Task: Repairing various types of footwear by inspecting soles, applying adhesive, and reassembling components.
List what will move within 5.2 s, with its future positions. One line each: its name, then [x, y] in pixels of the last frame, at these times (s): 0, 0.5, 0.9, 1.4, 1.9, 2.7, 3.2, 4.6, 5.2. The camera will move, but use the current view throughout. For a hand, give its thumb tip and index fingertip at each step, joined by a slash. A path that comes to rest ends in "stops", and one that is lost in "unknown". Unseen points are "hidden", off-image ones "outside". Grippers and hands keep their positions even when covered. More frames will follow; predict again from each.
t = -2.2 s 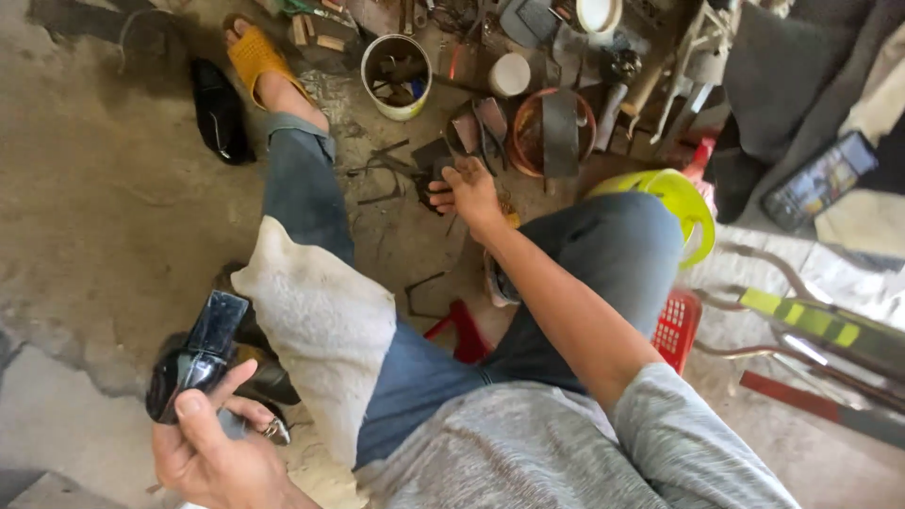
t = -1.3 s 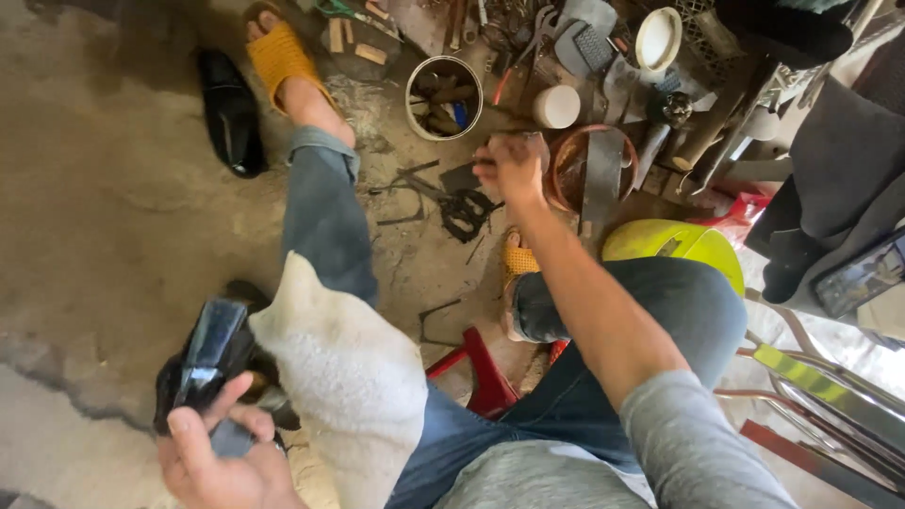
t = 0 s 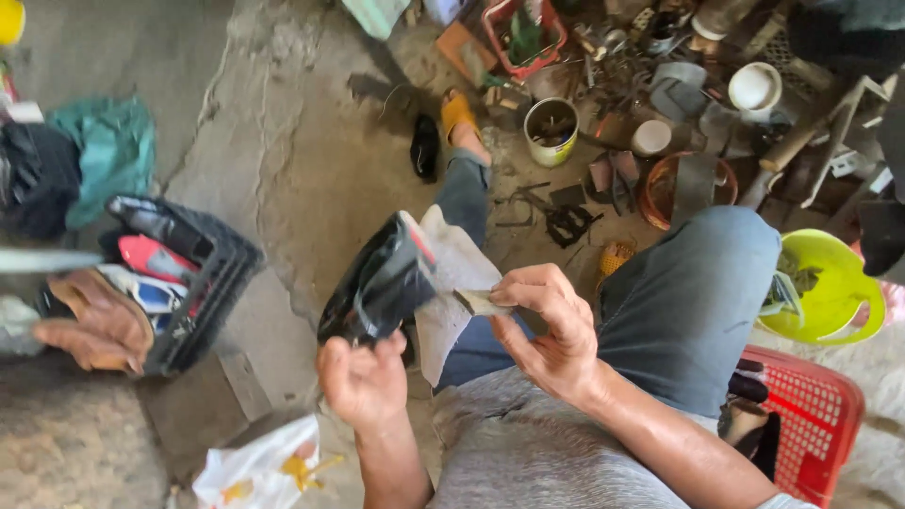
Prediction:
black patent high-heeled shoe: [376, 286] [403, 294] [429, 312] [449, 307] [449, 362] [438, 346] [425, 321] [433, 336] [445, 333]
small grey rubber heel piece: [481, 301] [482, 321] [498, 333] [502, 297] [479, 294] [487, 297] [498, 287] [501, 283] [508, 274]
left hand: [340, 346]/[341, 353] [350, 358]/[361, 367] [374, 347]/[409, 338] [456, 338]/[402, 267] [412, 305]/[432, 257] [428, 333]/[404, 281] [461, 353]/[364, 289] [470, 341]/[384, 280] [486, 334]/[396, 280]
right hand: [493, 308]/[497, 298] [488, 345]/[497, 322] [484, 355]/[517, 332] [487, 328]/[519, 297] [478, 323]/[492, 265] [495, 319]/[506, 266] [509, 315]/[502, 283] [513, 283]/[493, 271] [521, 278]/[498, 269]

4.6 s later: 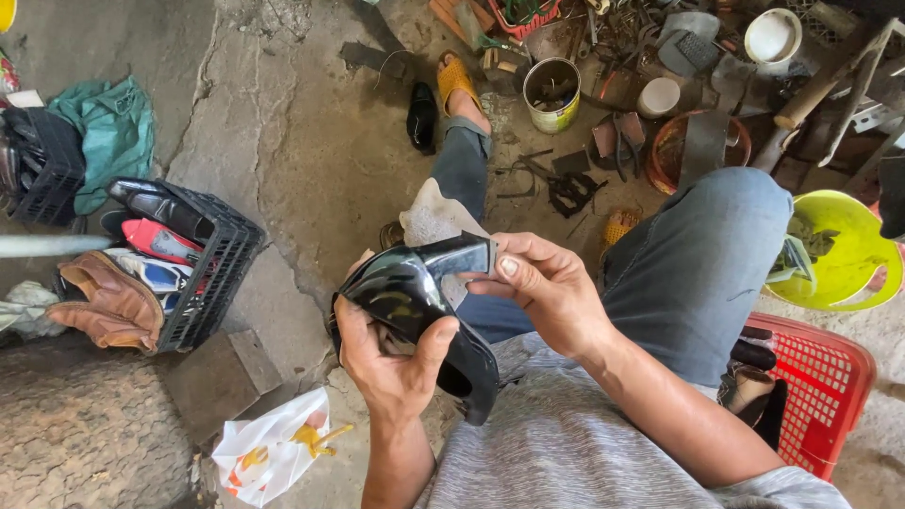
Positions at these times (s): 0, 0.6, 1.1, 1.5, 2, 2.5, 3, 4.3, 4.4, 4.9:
black patent high-heeled shoe: [417, 314] [430, 310] [448, 306] [488, 333] [518, 332] [441, 295] [441, 301] [448, 308] [451, 309] [467, 307]
small grey rubber heel piece: [491, 257] [498, 248] [507, 239] [509, 244] [521, 239] [506, 239] [510, 246] [509, 246] [513, 245] [532, 242]
left hand: [455, 318]/[366, 258] [472, 311]/[379, 258] [494, 335]/[404, 292] [504, 350]/[462, 323] [549, 333]/[544, 331] [471, 321]/[406, 260] [466, 293]/[400, 245] [465, 294]/[418, 262] [474, 302]/[415, 269] [498, 317]/[414, 265]
right hand: [503, 257]/[483, 245] [511, 252]/[488, 243] [520, 272]/[505, 242] [528, 271]/[510, 251] [544, 257]/[513, 251] [523, 261]/[503, 248] [521, 248]/[506, 244] [516, 255]/[502, 248] [520, 253]/[505, 246] [540, 261]/[530, 256]

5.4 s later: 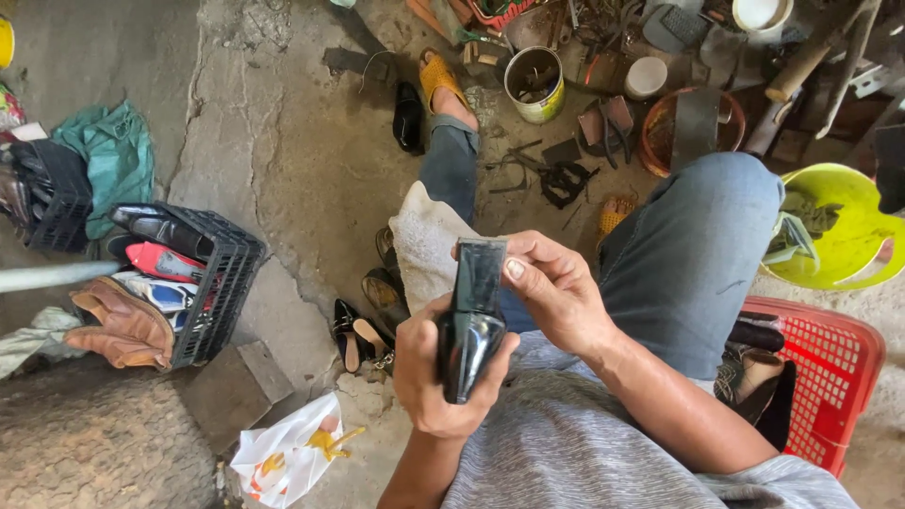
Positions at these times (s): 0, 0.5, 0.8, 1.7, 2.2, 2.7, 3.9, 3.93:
black patent high-heeled shoe: [471, 332] [469, 312] [534, 314] [534, 347] [535, 267] [536, 215] [598, 19] [595, 20]
small grey rubber heel piece: [482, 242] [465, 232] [488, 242] [490, 269] [515, 195] [521, 148] hidden hidden
left hand: [515, 336]/[421, 324] [507, 321]/[429, 305] [498, 371]/[453, 306] [483, 310]/[468, 280] [462, 250]/[447, 214] [458, 84]/[466, 60] [510, 117]/[511, 89] [513, 118]/[514, 88]
right hand: [510, 270]/[490, 261] [494, 343]/[473, 249] [545, 304]/[486, 263] [539, 347]/[499, 289] [562, 279]/[521, 207] [531, 203]/[518, 157] outside outside

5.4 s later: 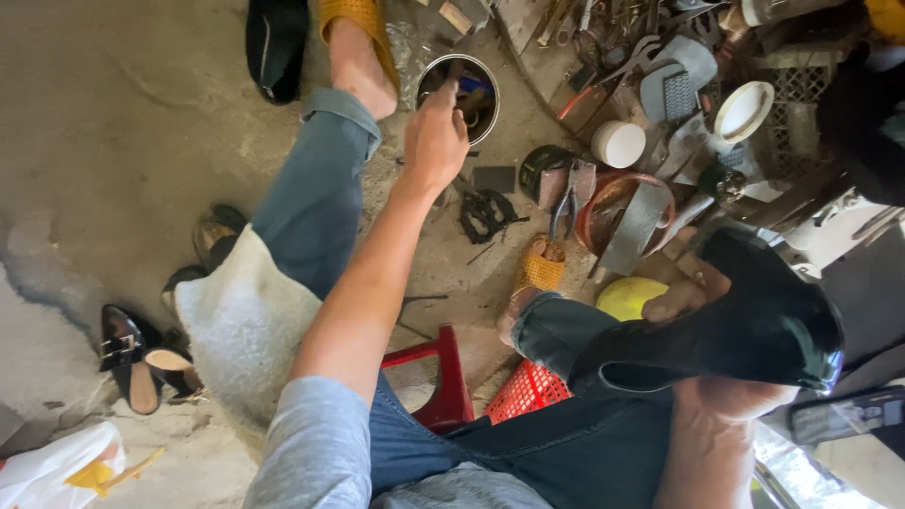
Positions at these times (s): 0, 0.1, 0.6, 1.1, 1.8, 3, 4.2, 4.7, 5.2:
black patent high-heeled shoe: [728, 332] [728, 332] [744, 342] [733, 333] [728, 335] [774, 357] [640, 340] [670, 360] [694, 385]
small grey rubber heel piece: hidden hidden hidden hidden hidden hidden [726, 228] [778, 246] [811, 269]
yellow tin can of tools: [460, 98] [460, 98] [460, 98] [457, 97] [460, 139] [475, 118] [491, 127] stops
left hand: [452, 112]/[452, 80] [465, 113]/[442, 65] [449, 125]/[463, 110] [456, 147]/[457, 133] [424, 167]/[429, 161] [445, 134]/[444, 131] [603, 96]/[623, 54] unknown
right hand: [800, 337]/[739, 231] [801, 322]/[743, 221] [712, 293]/[684, 236] [715, 284]/[676, 214] [808, 363]/[722, 229] [818, 393]/[732, 288] [715, 313]/[711, 232] [759, 331]/[734, 239] [786, 364]/[751, 255]

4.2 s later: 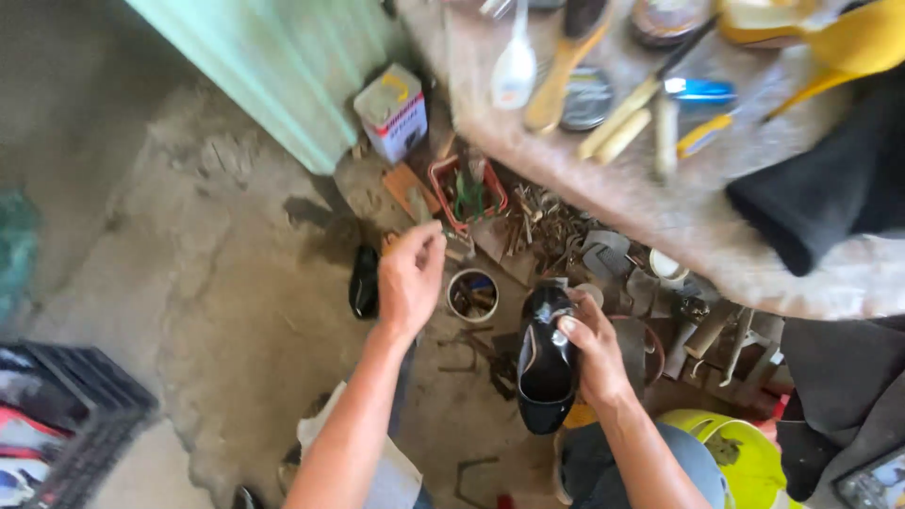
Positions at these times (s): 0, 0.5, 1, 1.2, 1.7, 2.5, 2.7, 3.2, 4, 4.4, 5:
black patent high-heeled shoe: [546, 359] [550, 356] [553, 356] [552, 356] [550, 357] [558, 360] [550, 362] [528, 347] [508, 338] [508, 330] [548, 347]
small grey rubber heel piece: [553, 284] [562, 280] [567, 280] [565, 280] [563, 281] [569, 283] [560, 286] [535, 275] [512, 269] [532, 272] [567, 278]
white glue bottle: [513, 71] [493, 69] [477, 39] [495, 32] stops
wooden shoe brush: [568, 57] [568, 57] [568, 57] [568, 57] [564, 25] [564, 40] stops
left hand: [443, 239]/[445, 228] [515, 95]/[510, 56] [500, 60]/[487, 22] [499, 57]/[476, 7] [523, 92]/[534, 57] [473, 49]/[476, 38] [444, 25]/outside outside [411, 1]/outside [421, 58]/[416, 33] [475, 262]/[474, 253]
right hand: [562, 324]/[560, 292] [566, 316]/[559, 288] [567, 320]/[557, 288] [569, 320]/[559, 289] [567, 321]/[559, 289] [572, 321]/[559, 297] [569, 321]/[558, 291] [538, 307]/[534, 281] [514, 298]/[521, 276] [509, 301]/[513, 281] [559, 315]/[550, 289]

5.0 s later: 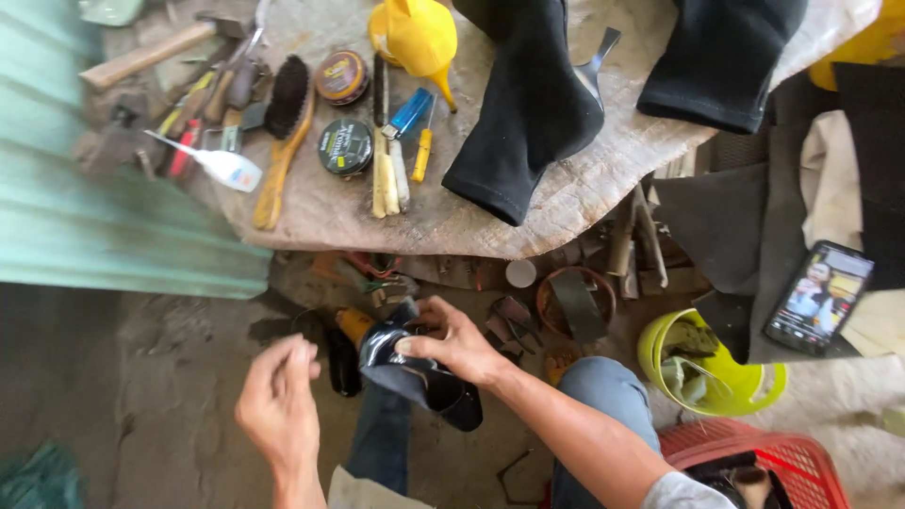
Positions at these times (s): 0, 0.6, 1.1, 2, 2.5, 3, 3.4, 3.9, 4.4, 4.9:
black patent high-heeled shoe: [417, 372] [434, 373] [445, 389] [458, 383] [446, 389] [434, 377] outside outside outside outside
small grey rubber heel piece: [406, 307] [424, 301] hidden hidden hidden hidden [420, 442] outside outside outside
black suede ankle boot: [523, 106] [523, 106] [523, 106] [582, 30] [590, 126] [590, 126] [590, 126] hidden hidden hidden
thin blue-tipped pen refill: hidden hidden hidden hidden [506, 135] [367, 349] outside outside outside outside
left hand: [302, 347]/[301, 340] [374, 179]/[364, 170] [520, 213]/[479, 154] [564, 100]/[544, 49] [494, 172]/[481, 178] [365, 413]/[380, 395] outside outside outside outside
right hand: [402, 345]/[406, 320] [423, 340]/[427, 306] [407, 346]/[413, 314] [412, 343]/[411, 312] [398, 352]/[407, 312] [415, 350]/[419, 316] outside/[431, 435] outside outside outside

